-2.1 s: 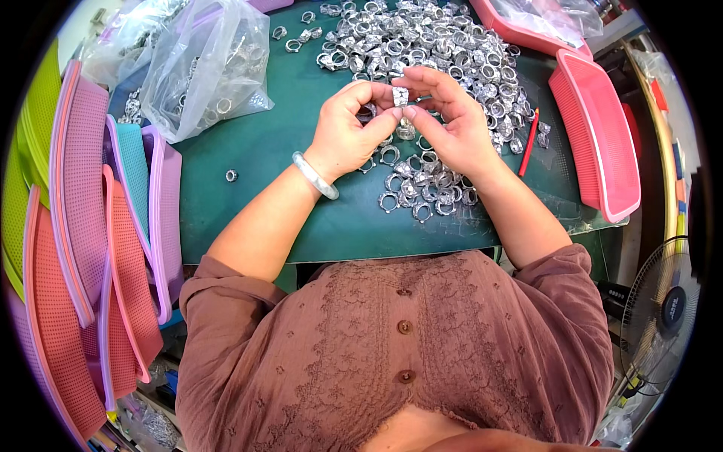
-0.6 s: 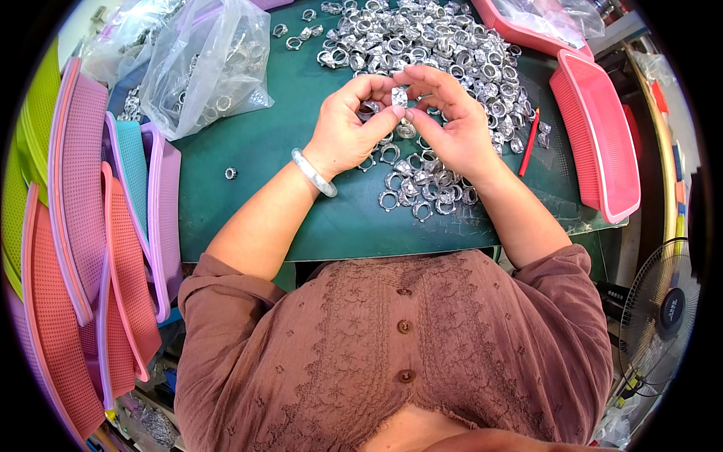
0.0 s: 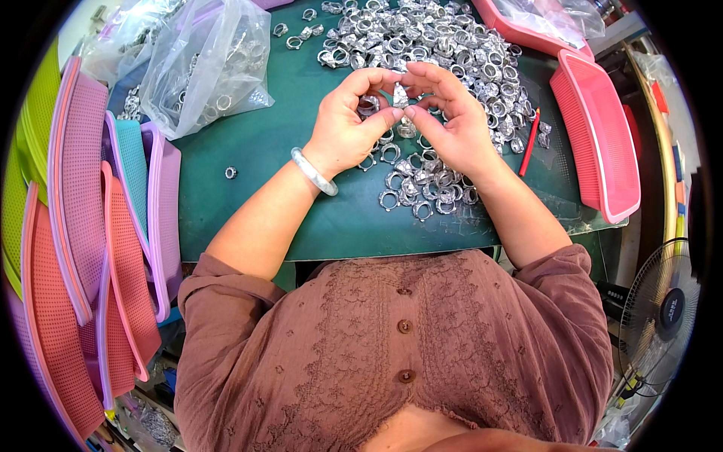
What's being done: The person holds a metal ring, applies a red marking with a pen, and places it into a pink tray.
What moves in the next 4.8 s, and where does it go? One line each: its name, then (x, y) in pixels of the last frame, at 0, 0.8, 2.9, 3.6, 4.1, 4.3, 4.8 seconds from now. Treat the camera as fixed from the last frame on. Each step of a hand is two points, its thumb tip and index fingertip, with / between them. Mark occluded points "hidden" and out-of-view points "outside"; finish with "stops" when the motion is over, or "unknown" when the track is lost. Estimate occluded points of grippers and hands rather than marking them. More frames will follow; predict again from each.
left hand: (399, 116)/(397, 81) (397, 117)/(398, 82) (402, 106)/(410, 90) (395, 108)/(404, 76) (388, 96)/(394, 88) (400, 104)/(403, 102) (400, 109)/(400, 93)

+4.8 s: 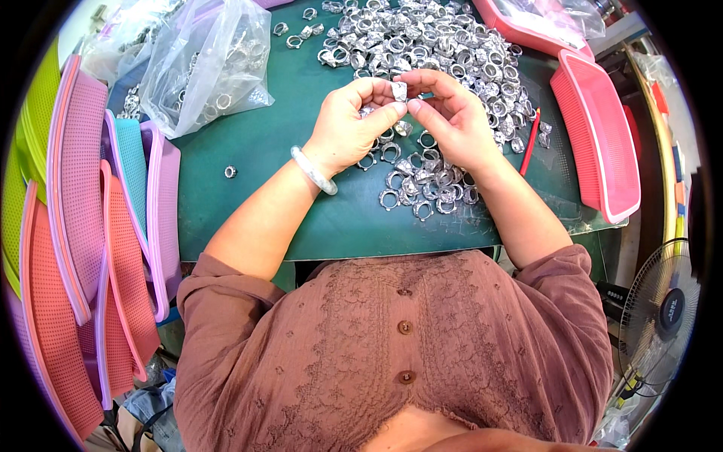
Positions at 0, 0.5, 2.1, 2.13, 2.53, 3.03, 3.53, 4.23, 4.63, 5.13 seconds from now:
left hand: (402, 108)/(402, 92) (400, 111)/(401, 93) (397, 104)/(402, 86) (397, 104)/(402, 86) (396, 106)/(400, 82) (399, 110)/(400, 77) (400, 115)/(400, 72) (399, 116)/(398, 70) stops

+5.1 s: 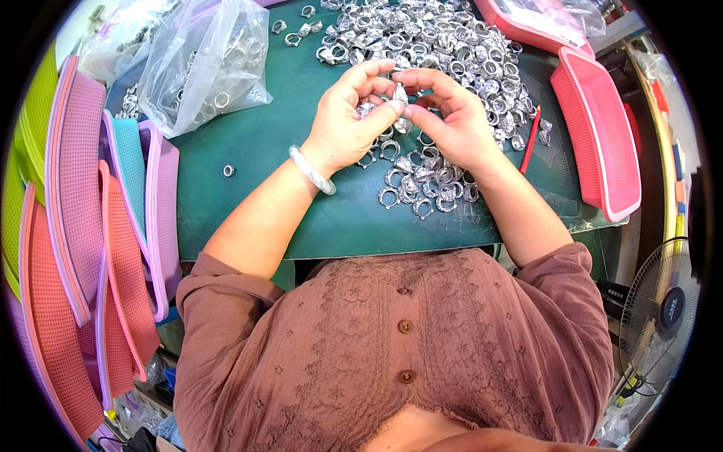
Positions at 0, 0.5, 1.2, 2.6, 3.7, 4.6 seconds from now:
silver metal ring: (402, 125) (402, 125) (402, 125) (403, 90) stops
left hand: (396, 107)/(393, 66) (396, 106)/(391, 67) (391, 104)/(389, 55) (394, 92)/(401, 94) (403, 114)/(405, 82) (396, 108)/(397, 82)
right hand: (406, 111)/(402, 80) (407, 112)/(401, 81) (410, 105)/(404, 73) (410, 105)/(406, 97) (407, 110)/(409, 87) (405, 109)/(412, 83)

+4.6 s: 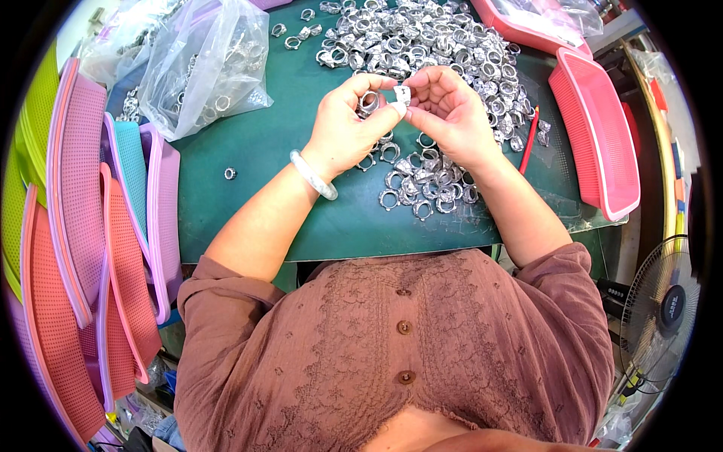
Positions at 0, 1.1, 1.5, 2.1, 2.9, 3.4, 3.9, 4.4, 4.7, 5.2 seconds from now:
silver metal ring: (402, 96) (402, 95) (404, 93) (402, 94) (401, 96) (401, 96) (377, 81) (227, 35) (171, 51) (178, 72)
left hand: (396, 110)/(397, 85) (397, 114)/(401, 86) (394, 103)/(394, 87) (400, 103)/(398, 92) (401, 108)/(395, 89) (401, 110)/(393, 89) (355, 80)/(390, 81) (208, 23)/(233, 16) (149, 44)/(188, 29) (155, 60)/(199, 37)
right hand: (404, 111)/(411, 86) (409, 108)/(407, 76) (410, 109)/(410, 74) (408, 110)/(409, 71) (410, 111)/(410, 70) (410, 109)/(408, 69) (419, 98)/(413, 69) (411, 126)/(379, 105) (409, 125)/(394, 114) (405, 130)/(400, 118)

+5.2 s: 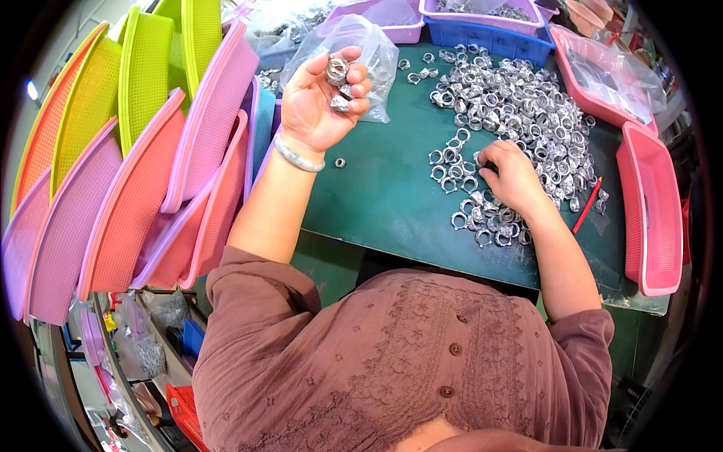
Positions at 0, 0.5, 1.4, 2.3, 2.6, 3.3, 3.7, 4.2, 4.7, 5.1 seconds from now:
left hand: (321, 55)/(355, 52) (327, 58)/(373, 48) (328, 52)/(361, 61) (355, 102)/(351, 85) (407, 226)/(402, 200) (401, 211)/(395, 191) (397, 208)/(393, 186) (393, 208)/(389, 185) (397, 209)/(392, 185) (402, 209)/(394, 187)
right hand: (487, 172)/(485, 161) (485, 172)/(486, 164) (484, 171)/(486, 167) (482, 170)/(486, 167) (488, 168)/(493, 166) (480, 155)/(485, 153) (479, 150)/(484, 148) (486, 145)/(488, 136) (501, 134)/(514, 112) (483, 157)/(484, 135)

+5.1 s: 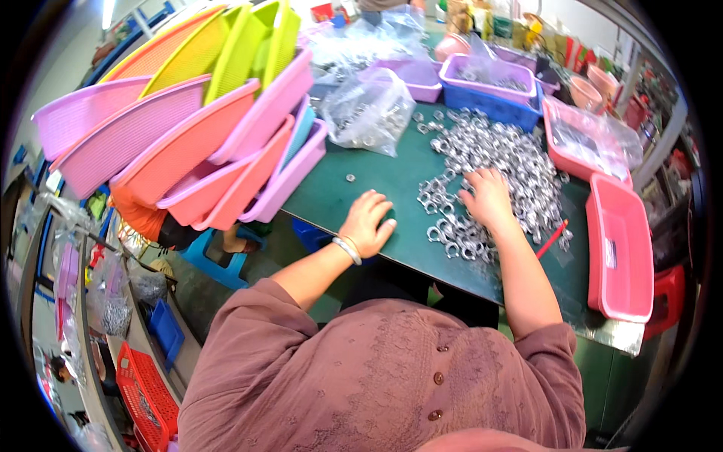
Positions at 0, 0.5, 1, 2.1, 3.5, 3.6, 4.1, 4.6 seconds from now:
right hand: (464, 195)/(467, 178) (481, 191)/(489, 171) (479, 193)/(487, 175) (483, 198)/(486, 182) (463, 340)/(447, 322) (462, 342)/(447, 327) unknown

